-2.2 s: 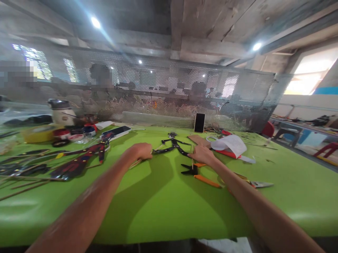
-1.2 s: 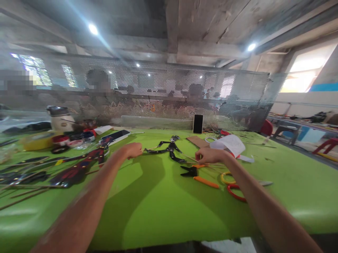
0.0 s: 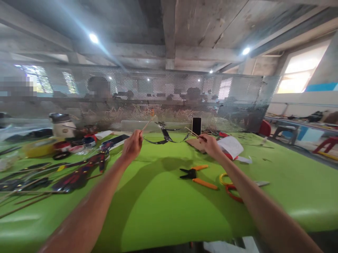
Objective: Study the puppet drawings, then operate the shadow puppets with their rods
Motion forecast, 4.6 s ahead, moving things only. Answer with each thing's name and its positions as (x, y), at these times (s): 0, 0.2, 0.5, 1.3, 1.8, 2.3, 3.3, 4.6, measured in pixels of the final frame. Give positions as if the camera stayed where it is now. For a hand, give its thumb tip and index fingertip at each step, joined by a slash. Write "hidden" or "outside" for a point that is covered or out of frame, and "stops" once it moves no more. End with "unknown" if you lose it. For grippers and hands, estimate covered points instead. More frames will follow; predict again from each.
black jointed shadow puppet with white back and rods: (166, 134) (167, 132) (168, 124) (169, 127) (168, 132) (164, 135) (164, 98) (156, 109)
left hand: (141, 135)/(142, 136) (142, 136)/(142, 136) (139, 134)/(138, 135) (142, 139)/(135, 135) (152, 148)/(146, 139) (144, 128)/(143, 134) (135, 80)/(139, 89) (157, 100)/(155, 100)
right hand: (200, 139)/(197, 139) (200, 138)/(198, 139) (203, 136)/(202, 137) (202, 136)/(201, 135) (194, 140)/(195, 140) (202, 134)/(198, 133) (207, 86)/(204, 87) (175, 100)/(176, 100)

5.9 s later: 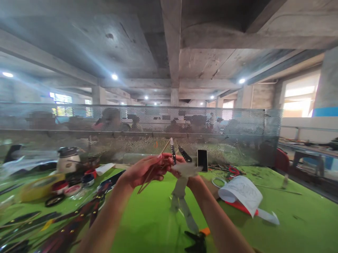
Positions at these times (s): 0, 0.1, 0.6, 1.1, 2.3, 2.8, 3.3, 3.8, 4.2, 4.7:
black jointed shadow puppet with white back and rods: (181, 183) (179, 176) (170, 155) (166, 146) (170, 168) (173, 175) (170, 155) (166, 163) (162, 147) (160, 145)
left hand: (163, 156)/(169, 157) (161, 153)/(165, 158) (148, 147)/(149, 153) (142, 139)/(139, 150) (171, 183)/(163, 177) (173, 184)/(162, 178) (166, 177)/(155, 177) (163, 174)/(151, 173) (155, 167)/(143, 163) (150, 164)/(139, 164)
right hand: (168, 160)/(164, 159) (172, 154)/(168, 158) (188, 146)/(190, 154) (192, 141)/(190, 142) (182, 149)/(176, 148) (183, 155)/(180, 156) (181, 169)/(180, 174) (176, 169)/(173, 174) (181, 154)/(179, 162) (178, 156)/(175, 160)

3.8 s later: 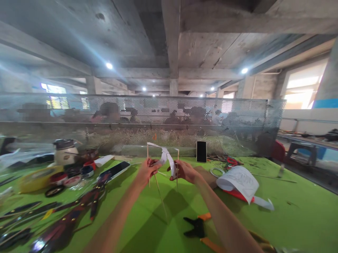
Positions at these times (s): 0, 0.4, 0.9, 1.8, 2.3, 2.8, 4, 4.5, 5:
black jointed shadow puppet with white back and rods: (165, 154) (161, 138) (159, 137) (161, 145) (158, 142) (159, 153) (142, 135) (162, 136) (164, 161)
left hand: (162, 165)/(151, 164) (154, 158)/(141, 155) (149, 155)/(138, 155) (148, 162)/(141, 165) (136, 156)/(135, 165) (138, 161)/(140, 170) (134, 120)/(130, 131) (131, 136)/(133, 144) (138, 160)/(133, 164)
right hand: (176, 160)/(172, 165) (180, 145)/(179, 153) (178, 147)/(174, 151) (179, 146)/(177, 151) (184, 144)/(181, 149) (183, 153)/(179, 156) (181, 144)/(178, 144) (195, 139)/(190, 134) (203, 157)/(199, 155)

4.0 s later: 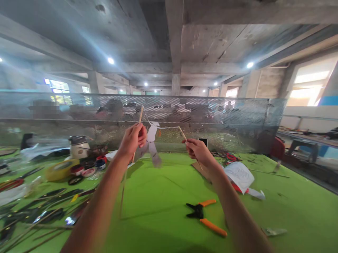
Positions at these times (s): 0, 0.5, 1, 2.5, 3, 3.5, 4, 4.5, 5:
black jointed shadow puppet with white back and rods: (152, 135) (168, 135) (169, 157) (151, 148) (138, 175) (141, 178) (141, 179) (146, 182) (147, 184)
left hand: (144, 122)/(142, 131) (142, 136)/(144, 142) (147, 155)/(142, 159) (139, 154)/(142, 155) unknown
right hand: (185, 143)/(182, 143) (197, 139)/(193, 133) (204, 153)/(200, 152) (188, 146)/(187, 140) (147, 198)/(138, 196) (154, 183)/(154, 185) (160, 185)/(161, 189) (167, 163)/(166, 164) (161, 167)/(157, 169)

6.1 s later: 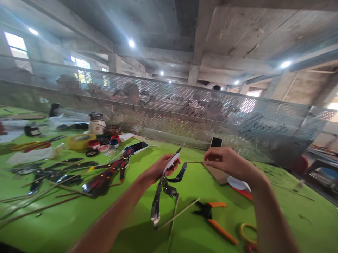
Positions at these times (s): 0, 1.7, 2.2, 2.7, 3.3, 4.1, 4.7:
black jointed shadow puppet with white back and rods: (164, 179) (145, 147) (146, 148) (146, 148) (148, 150) (155, 151) (171, 166)
left hand: (180, 158)/(178, 164) (131, 144)/(135, 145) (133, 143)/(137, 145) (134, 144)/(137, 146) (134, 145)/(137, 146) (143, 142)/(147, 148) (167, 151)/(165, 156)
right hand: (205, 163)/(204, 164) (166, 172)/(164, 177) (179, 168)/(176, 170) (175, 175)/(173, 179) (159, 178)/(156, 183) (170, 174)/(167, 177) (181, 164)/(181, 166)

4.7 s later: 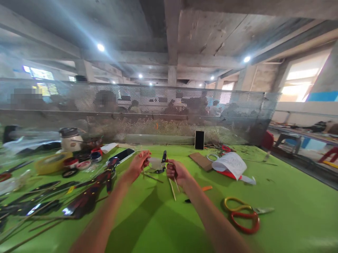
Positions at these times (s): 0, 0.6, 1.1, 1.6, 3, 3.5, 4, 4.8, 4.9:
black jointed shadow puppet with white back and rods: (158, 164) (170, 166) (166, 164) (147, 157) (148, 153) (151, 155) (154, 155) (153, 157) (153, 158)
left hand: (151, 152)/(151, 157) (166, 169)/(166, 157) (170, 175)/(169, 157) (151, 152)/(149, 149) (152, 153)/(149, 151) (155, 155)/(153, 151) (157, 156)/(156, 154) stops
right hand: (167, 161)/(167, 162) (173, 158)/(173, 158) (174, 159)/(174, 159) (170, 164)/(169, 162) (155, 172)/(156, 173) (162, 166)/(163, 166) (165, 167)/(163, 169) stops

